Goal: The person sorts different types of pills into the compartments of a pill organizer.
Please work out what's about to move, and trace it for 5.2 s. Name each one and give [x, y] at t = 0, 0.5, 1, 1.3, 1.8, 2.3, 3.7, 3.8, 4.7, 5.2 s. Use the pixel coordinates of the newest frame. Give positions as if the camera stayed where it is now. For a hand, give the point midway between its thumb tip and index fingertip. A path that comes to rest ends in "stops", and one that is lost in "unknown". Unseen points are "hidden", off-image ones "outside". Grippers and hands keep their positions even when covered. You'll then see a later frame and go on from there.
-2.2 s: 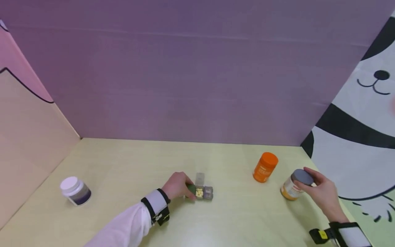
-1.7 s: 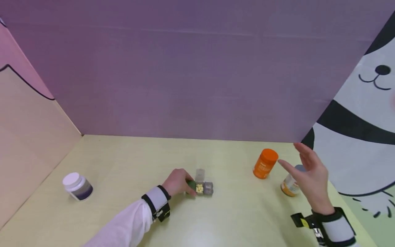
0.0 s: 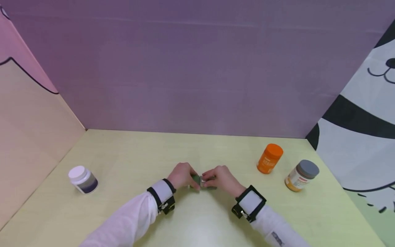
left hand: [200, 184] [201, 184] [200, 184] [201, 185] [200, 187] [198, 188] [198, 187] [198, 187] [198, 183] [199, 170]

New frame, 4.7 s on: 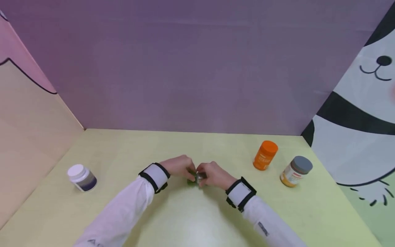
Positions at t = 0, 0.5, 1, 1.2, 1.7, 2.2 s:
left hand: [196, 180] [196, 167] [196, 164] [196, 163] [192, 152] [172, 128]

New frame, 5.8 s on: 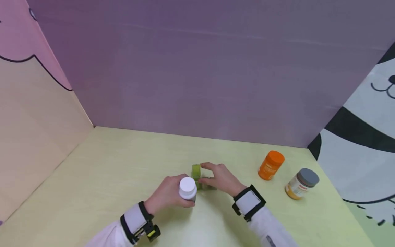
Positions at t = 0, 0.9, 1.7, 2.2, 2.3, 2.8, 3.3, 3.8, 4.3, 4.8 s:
white pill bottle with purple label: [189, 194] [204, 208] stops
white bottle cap: [188, 185] [204, 200] stops
left hand: [195, 195] [209, 207] stops
right hand: [201, 173] [202, 179] [201, 200] [199, 196] [200, 195] [206, 202] [193, 192] [205, 198] [201, 203] [196, 197]

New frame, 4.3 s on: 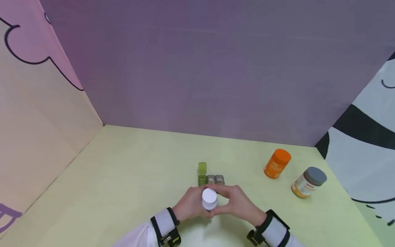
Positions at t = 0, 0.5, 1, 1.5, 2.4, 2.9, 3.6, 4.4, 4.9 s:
white bottle cap: [209, 196] [209, 197] [208, 197] [209, 194] [250, 172] [267, 189] [271, 204] stops
right hand: [208, 200] [203, 194] [205, 199] [208, 195] [249, 173] [266, 190] [271, 203] [239, 175] [217, 179]

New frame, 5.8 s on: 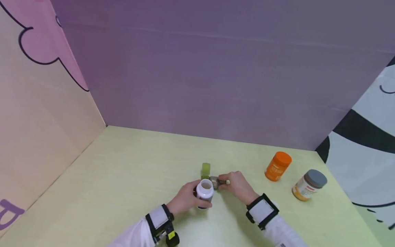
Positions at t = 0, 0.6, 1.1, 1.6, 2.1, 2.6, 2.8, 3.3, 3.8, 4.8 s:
white pill bottle with purple label: [204, 194] [193, 170] [201, 171] [201, 173] [203, 173] [200, 173] [199, 172] [197, 170] [198, 167] [207, 204]
left hand: [210, 194] [194, 172] [200, 171] [200, 171] [202, 170] [199, 171] [197, 171] [197, 171] [199, 170] [210, 205]
right hand: [219, 184] [219, 184] [219, 184] [219, 184] [219, 184] [219, 184] [219, 184] [219, 186] [221, 185] [235, 183]

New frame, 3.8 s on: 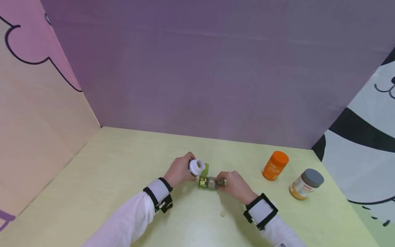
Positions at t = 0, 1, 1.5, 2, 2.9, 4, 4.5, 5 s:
white pill bottle with purple label: [195, 167] [205, 206] [207, 214] [216, 213] [218, 214] [214, 224] [210, 223] [210, 222]
white bottle cap: hidden hidden [268, 205] [249, 197] [226, 208] [217, 218] [213, 217] [212, 217]
left hand: [197, 171] [208, 207] [210, 216] [220, 218] [225, 219] [220, 227] [216, 225] [216, 224]
right hand: [219, 185] [233, 183] [263, 208] [247, 197] [226, 210] [214, 222] [220, 210] [212, 214]

